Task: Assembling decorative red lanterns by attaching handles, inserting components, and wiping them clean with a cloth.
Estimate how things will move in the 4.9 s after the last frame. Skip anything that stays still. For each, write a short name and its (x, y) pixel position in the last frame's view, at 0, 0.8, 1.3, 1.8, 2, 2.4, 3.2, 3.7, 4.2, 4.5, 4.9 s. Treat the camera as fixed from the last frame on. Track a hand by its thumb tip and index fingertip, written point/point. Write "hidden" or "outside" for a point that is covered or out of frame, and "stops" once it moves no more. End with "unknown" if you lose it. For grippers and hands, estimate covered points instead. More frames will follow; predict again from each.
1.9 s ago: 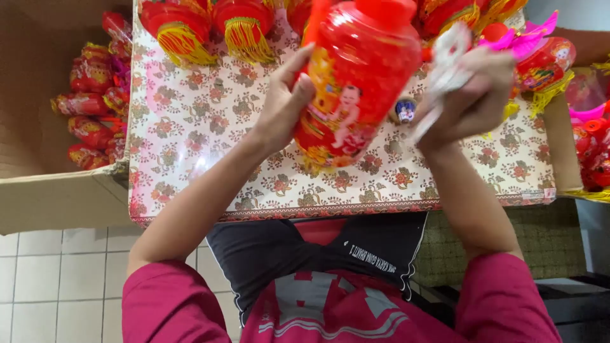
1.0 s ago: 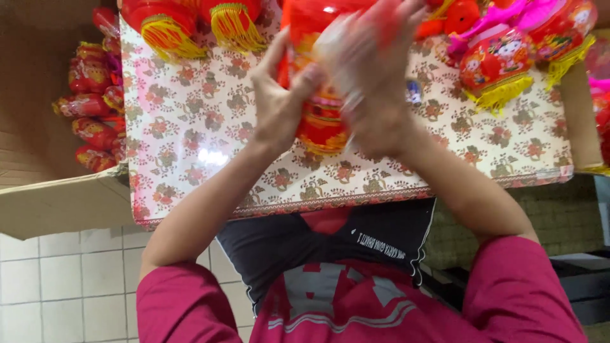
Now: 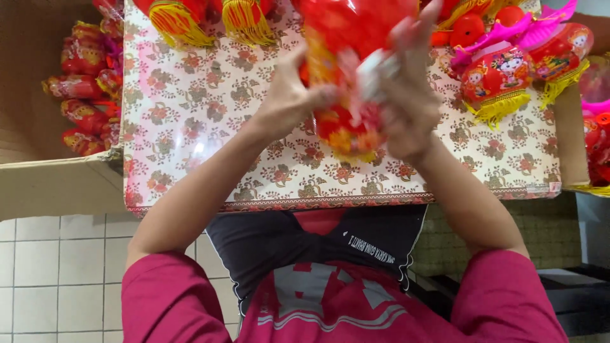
large red lantern with yellow tassel: (351, 67) (368, 65) (380, 88) (352, 72) (372, 85) (350, 54) (361, 61) (386, 69) (385, 82) (387, 81) (355, 46)
white wiping cloth: (376, 74) (451, 37) (469, 33) (414, 41) (412, 48) (408, 66) (410, 65) (470, 29) (458, 75) (478, 68) (484, 68)
left hand: (342, 91)/(341, 58) (362, 124)/(345, 40) (356, 137)/(368, 64) (324, 125)/(350, 66) (352, 138)/(359, 59) (335, 76)/(324, 37) (327, 84)/(340, 49) (362, 101)/(346, 37) (350, 91)/(364, 57) (356, 90)/(362, 63) (329, 58)/(335, 53)
right hand: (381, 97)/(381, 66) (431, 83)/(406, 58) (441, 87)/(375, 54) (398, 106)/(376, 48) (387, 112)/(378, 42) (342, 129)/(384, 49) (382, 149)/(374, 55) (443, 86)/(471, 12) (467, 76)/(502, 47) (462, 59)/(492, 40) (334, 152)/(318, 112)

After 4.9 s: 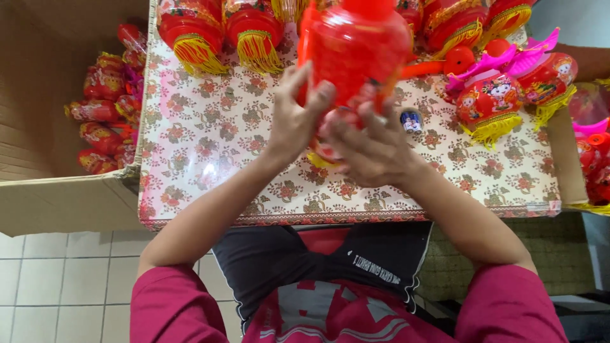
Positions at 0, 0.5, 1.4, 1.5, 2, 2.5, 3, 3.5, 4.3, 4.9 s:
large red lantern with yellow tassel: (355, 74) (397, 115) (374, 119) (378, 126) (358, 103) (360, 125) (348, 89) (378, 108) (359, 95) (334, 75)
white wiping cloth: (466, 93) (474, 93) (431, 103) (449, 101) (336, 154) (411, 127) (358, 113) (428, 113) (350, 119) (317, 128)
left hand: (332, 85)/(337, 80) (348, 108)/(362, 74) (355, 109)/(358, 58) (340, 101)/(359, 60) (345, 93)/(349, 47) (330, 82)/(330, 39) (329, 77)/(323, 49) (333, 108)/(346, 64) (346, 97)/(336, 54) (311, 81)/(298, 42)
right hand: (337, 169)/(322, 132) (454, 109)/(488, 51) (426, 120)/(445, 63) (449, 118)/(460, 63) (317, 198)/(296, 177) (398, 144)/(415, 86) (325, 185)/(309, 133) (413, 130)/(448, 71) (328, 175)/(304, 129) (298, 166)/(286, 141)

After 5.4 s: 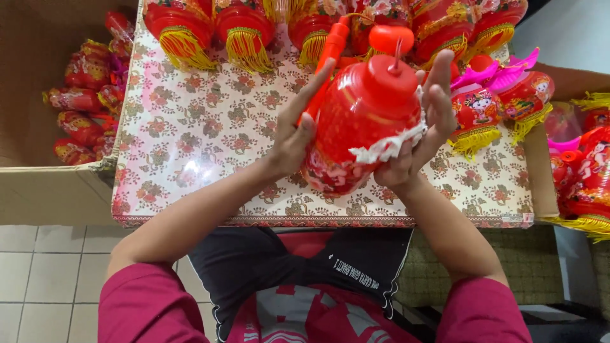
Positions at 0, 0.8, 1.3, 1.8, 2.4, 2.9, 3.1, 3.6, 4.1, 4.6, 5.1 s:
large red lantern with yellow tassel: (360, 124) (355, 115) (362, 112) (370, 103) (371, 108) (371, 130) (369, 119) (332, 90) (333, 106) (322, 107) (342, 101)
white wiping cloth: (391, 145) (359, 128) (364, 149) (424, 114) (412, 113) (430, 110) (432, 88) (409, 106) (411, 91) (359, 90) (366, 100)
left hand: (310, 114)/(332, 67) (346, 120)/(341, 66) (337, 120)/(324, 65) (364, 152)/(348, 89) (358, 146)/(345, 85) (345, 147)/(350, 80) (356, 158)/(341, 89) (368, 120)/(362, 93) (377, 142)/(372, 99) (359, 139)/(351, 87) (354, 122)/(324, 51)
right hand: (406, 138)/(432, 92) (339, 111)/(416, 72) (367, 155)/(456, 73) (432, 108)/(412, 63) (435, 107)/(488, 53) (421, 113)/(463, 60) (420, 99)/(437, 59) (400, 93)/(415, 55) (407, 89)/(428, 94) (338, 141)/(370, 68) (359, 117)/(364, 97)

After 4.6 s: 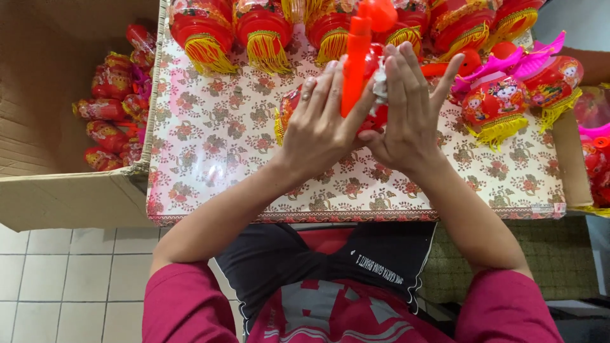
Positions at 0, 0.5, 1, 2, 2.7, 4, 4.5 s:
large red lantern with yellow tassel: (343, 103) (363, 95) (355, 84) (367, 63) (345, 54) (374, 55) (344, 54)
white wiping cloth: (380, 84) (387, 94) (347, 133) (430, 59) (378, 103) (465, 56) (438, 56)
left hand: (381, 132)/(371, 81) (376, 115)/(345, 48) (321, 65)/(315, 40) (363, 133)/(305, 23) (310, 61)/(348, 61) (348, 94)/(343, 64) (342, 119)/(341, 84)
right hand: (360, 135)/(390, 61) (380, 110)/(385, 90) (322, 152)/(318, 158) (411, 113)/(414, 63) (377, 151)/(368, 120) (468, 100)/(458, 48) (443, 101)/(411, 71)

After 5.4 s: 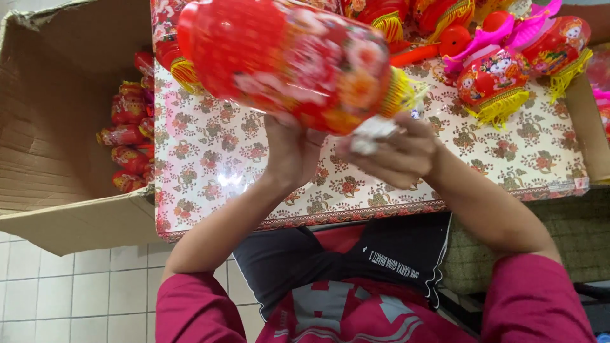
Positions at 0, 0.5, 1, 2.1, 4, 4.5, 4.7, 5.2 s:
large red lantern with yellow tassel: (288, 65) (390, 99) (389, 98) (321, 74) hidden hidden outside outside
white wiping cloth: (372, 133) (434, 42) (435, 66) (362, 117) stops
left hand: (280, 119)/(304, 90) (377, 157)/(333, 75) (370, 148)/(335, 75) (328, 117)/(287, 45) unknown
right hand: (349, 142)/(338, 156) (483, 90)/(436, 27) (491, 86)/(462, 60) (368, 86)/(368, 58) unknown

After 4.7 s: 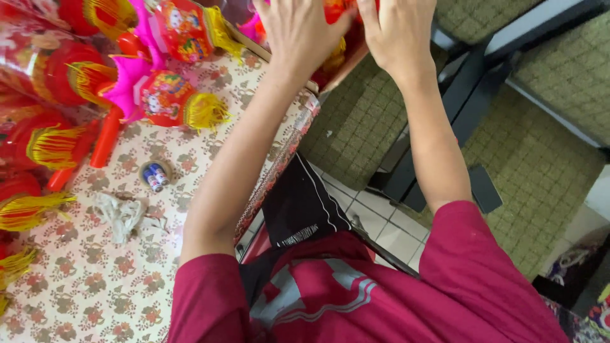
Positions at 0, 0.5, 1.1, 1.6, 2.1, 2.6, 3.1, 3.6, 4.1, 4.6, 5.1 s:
large red lantern with yellow tassel: hidden hidden outside outside outside outside (17, 342) outside stops
red plastic lantern handle: hidden hidden hidden hidden hidden (107, 210) (92, 200) (73, 215) (90, 250) (90, 258) (73, 265)

